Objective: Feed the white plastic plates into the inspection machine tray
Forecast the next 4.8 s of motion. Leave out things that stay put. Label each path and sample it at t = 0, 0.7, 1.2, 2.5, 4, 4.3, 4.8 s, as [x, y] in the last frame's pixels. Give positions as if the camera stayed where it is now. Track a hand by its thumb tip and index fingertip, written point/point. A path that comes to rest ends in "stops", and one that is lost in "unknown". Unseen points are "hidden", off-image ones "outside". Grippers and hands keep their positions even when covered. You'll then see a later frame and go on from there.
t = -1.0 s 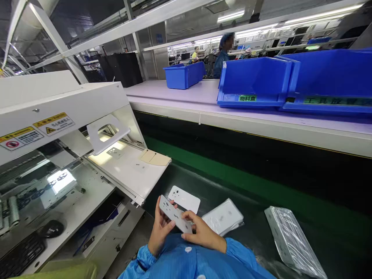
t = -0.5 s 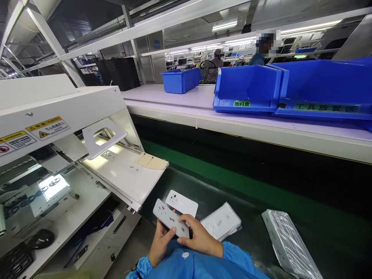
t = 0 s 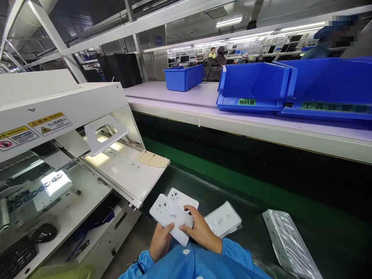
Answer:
stack of white plastic plates: [167, 219] [162, 220] [151, 218] [140, 204] stops
white plastic plate: [178, 215] [163, 210] [151, 205] [141, 171] [137, 170] [137, 170] [134, 167]
left hand: [173, 221]/[170, 208] [167, 216]/[168, 204] [154, 210]/[159, 202] [140, 200]/[146, 194] stops
right hand: [182, 228]/[182, 208] [176, 221]/[175, 208] [164, 222]/[164, 204] [149, 181]/[149, 174] [144, 187]/[144, 180] stops

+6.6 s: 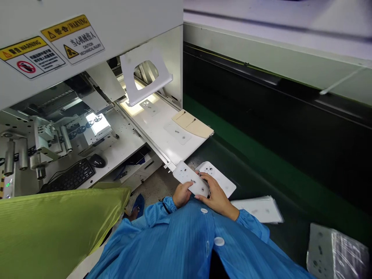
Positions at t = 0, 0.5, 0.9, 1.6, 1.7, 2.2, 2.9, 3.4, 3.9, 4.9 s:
stack of white plastic plates: [191, 180] [205, 191] [215, 180] [214, 178] [214, 177] [213, 179] [209, 193] [201, 201] [203, 204] [182, 190]
white plastic plate: hidden hidden hidden hidden hidden hidden hidden [220, 204] [206, 194] [193, 184]
left hand: [193, 182]/[196, 172] [213, 200]/[214, 184] [212, 201]/[206, 184] [209, 202]/[204, 189] [209, 202]/[205, 190] [210, 204]/[208, 192] [209, 207]/[212, 188] [198, 191]/[208, 189] [201, 198]/[205, 189] [191, 189]/[188, 176]
right hand: [196, 195]/[199, 177] [210, 210]/[212, 194] [219, 197]/[221, 186] [221, 190]/[222, 183] [220, 190]/[222, 182] [220, 191]/[221, 184] [216, 212]/[218, 201] [214, 207]/[214, 191] [204, 190]/[203, 174] [195, 201]/[199, 184]

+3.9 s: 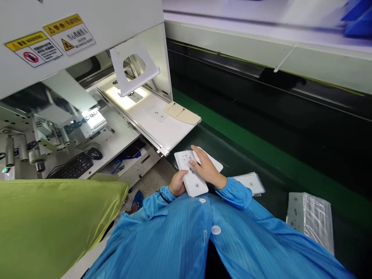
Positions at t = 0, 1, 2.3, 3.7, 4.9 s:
stack of white plastic plates: [191, 176] [173, 166] [161, 158] stops
white plastic plate: [191, 163] [180, 157] [169, 123] [167, 120] [163, 117]
left hand: [189, 171]/[193, 165] [180, 163]/[178, 156] [164, 154]/[167, 149] [164, 152]/[169, 149] [164, 155]/[168, 149]
right hand: [190, 161]/[189, 150] [185, 176]/[187, 162] [173, 133]/[176, 126] [169, 139]/[170, 131] [170, 142]/[169, 136]

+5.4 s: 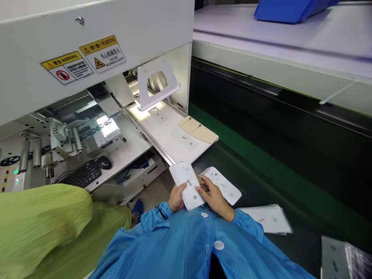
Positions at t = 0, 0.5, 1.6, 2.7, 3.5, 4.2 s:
stack of white plastic plates: [185, 187] [202, 202] [212, 213] [204, 205] [203, 200] [202, 200]
white plastic plate: hidden [210, 197] [223, 204] [216, 199] [215, 195] [215, 196]
left hand: [187, 182]/[189, 177] [210, 200]/[208, 188] [225, 213]/[218, 194] [215, 206]/[211, 192] [215, 201]/[209, 185] [215, 201]/[208, 185]
right hand: [198, 186]/[197, 176] [217, 206]/[216, 195] [226, 223]/[227, 200] [219, 217]/[219, 197] [219, 212]/[220, 194] [218, 212]/[219, 194]

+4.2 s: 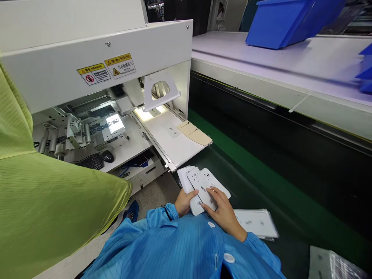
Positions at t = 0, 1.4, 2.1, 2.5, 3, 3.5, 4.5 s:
stack of white plastic plates: [189, 191] [186, 192] [176, 184] [170, 175] [170, 171] stops
white plastic plate: [201, 188] [196, 189] [188, 158] [181, 142] [179, 138] [178, 136] [175, 134]
left hand: [200, 190]/[197, 179] [194, 190]/[194, 182] [179, 180]/[182, 175] [173, 172]/[177, 168] [173, 168]/[177, 165] stops
right hand: [203, 203]/[206, 188] [200, 203]/[201, 189] [193, 169]/[194, 161] [185, 153]/[188, 146] [183, 152]/[185, 145] [177, 155]/[180, 147] [178, 155]/[179, 149]

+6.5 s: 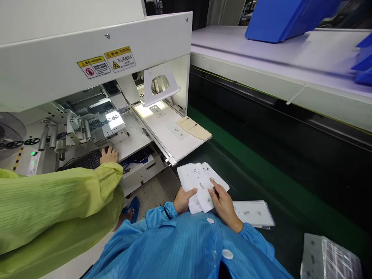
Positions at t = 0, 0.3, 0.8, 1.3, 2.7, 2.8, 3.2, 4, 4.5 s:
stack of white plastic plates: [189, 189] [189, 189] [189, 188] [189, 186] [189, 185] [188, 185] [187, 185] [181, 184] [179, 181]
white plastic plate: [201, 186] [200, 184] [201, 183] [201, 182] [199, 181] [199, 181] [198, 181] [192, 180] [190, 175]
left hand: [198, 189]/[195, 177] [199, 188]/[196, 176] [201, 189]/[197, 175] [201, 187]/[198, 175] [199, 186]/[197, 175] [200, 186]/[197, 175] [196, 185]/[196, 176] [190, 182]/[189, 173] [185, 177]/[185, 171]
right hand: [210, 188]/[208, 178] [204, 197]/[207, 182] [202, 201]/[207, 180] [204, 198]/[206, 180] [203, 198]/[205, 182] [203, 198]/[205, 182] [202, 198]/[203, 182] [196, 195]/[197, 180] [193, 190]/[195, 176]

